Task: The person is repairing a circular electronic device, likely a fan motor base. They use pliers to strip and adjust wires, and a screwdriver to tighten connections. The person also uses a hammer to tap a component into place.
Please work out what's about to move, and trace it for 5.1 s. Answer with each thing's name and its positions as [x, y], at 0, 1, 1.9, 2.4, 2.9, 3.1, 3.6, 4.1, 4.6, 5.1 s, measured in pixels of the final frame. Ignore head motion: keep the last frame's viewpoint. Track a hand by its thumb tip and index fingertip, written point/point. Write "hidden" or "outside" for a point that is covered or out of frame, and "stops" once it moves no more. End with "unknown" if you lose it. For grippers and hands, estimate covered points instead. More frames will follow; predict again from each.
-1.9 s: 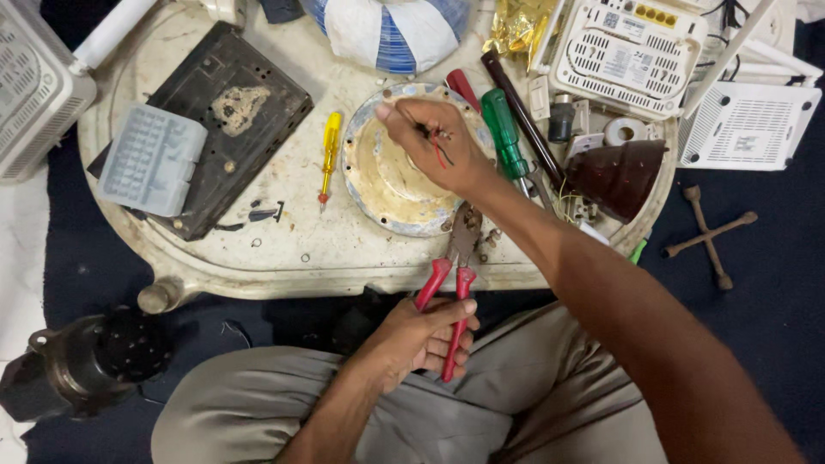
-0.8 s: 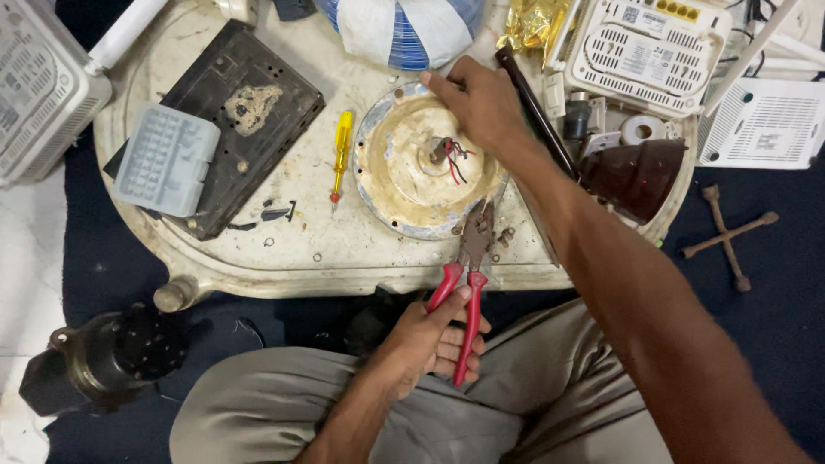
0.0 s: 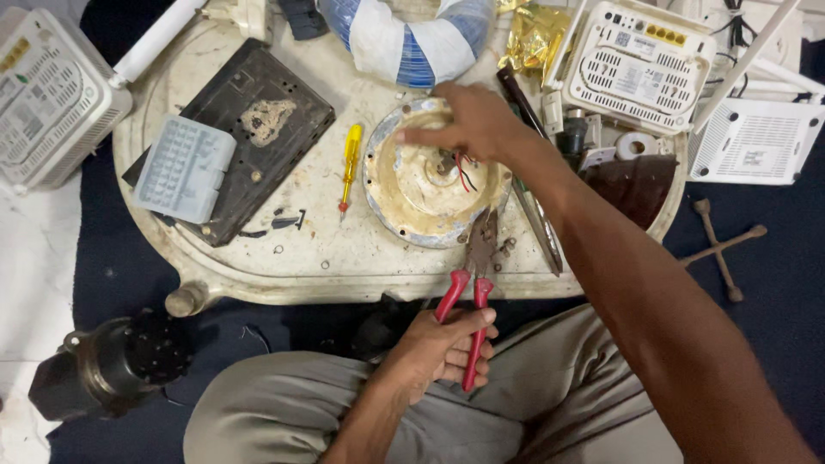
left hand: [487, 313]/[489, 337] [481, 307]/[487, 334] [487, 310]/[494, 331] [491, 323]/[491, 324] [496, 310]/[498, 309] [477, 300]/[484, 315] [467, 315]/[455, 334] [454, 306]/[436, 298] [455, 295]/[449, 267] [477, 176]/[435, 138]
right hand: [402, 141]/[439, 106] [403, 138]/[441, 95] [403, 133]/[437, 93] [507, 262]/[523, 241] [493, 269]/[475, 282] [488, 283]/[463, 288] [472, 288]/[453, 296] [466, 286]/[460, 314] [462, 279]/[445, 292] [433, 293]/[420, 301]

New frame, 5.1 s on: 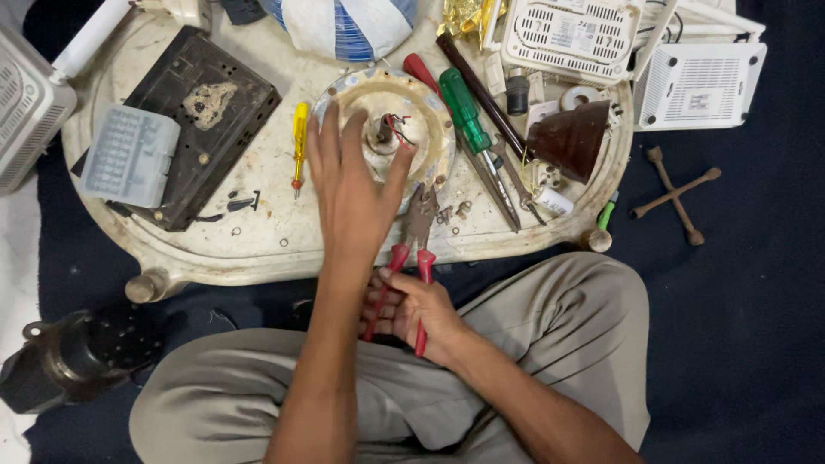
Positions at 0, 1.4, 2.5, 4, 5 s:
red-handled pliers: [412, 254] [429, 247] [420, 257] [432, 251] [415, 255]
left hand: [406, 149]/[360, 116] [377, 138]/[371, 121] [382, 133]/[373, 129] [378, 127]/[366, 130] [393, 132]/[376, 123]
right hand: [388, 273]/[377, 283] [405, 273]/[412, 286] [419, 300]/[390, 304] [411, 297]/[419, 308] [407, 289]/[386, 290]

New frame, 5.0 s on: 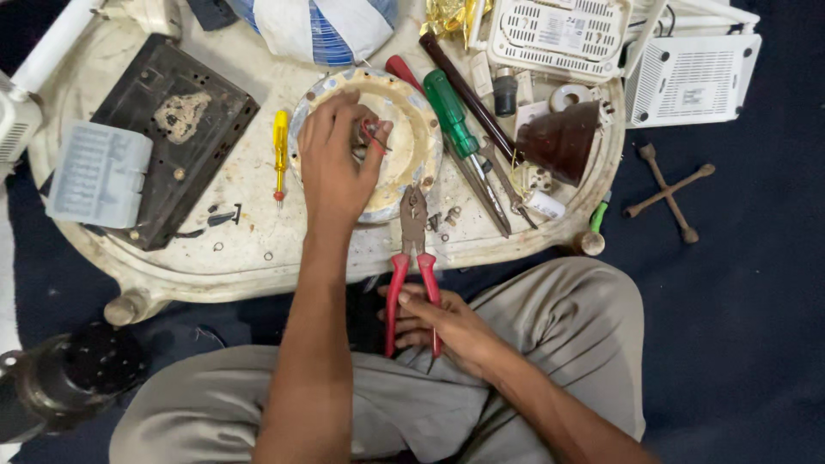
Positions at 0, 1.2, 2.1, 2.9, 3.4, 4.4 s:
red-handled pliers: [412, 259] [420, 255] [435, 249] [434, 249] [436, 251] [411, 263]
left hand: [387, 128]/[369, 118] [395, 201]/[370, 157] [383, 212]/[376, 166] [388, 208]/[331, 179] [367, 201]/[328, 175] [359, 198]/[317, 168]
right hand: [404, 295]/[382, 295] [411, 304]/[387, 271] [414, 270]/[410, 292] [409, 274]/[408, 293] [410, 279]/[411, 296] [392, 316]/[372, 294]

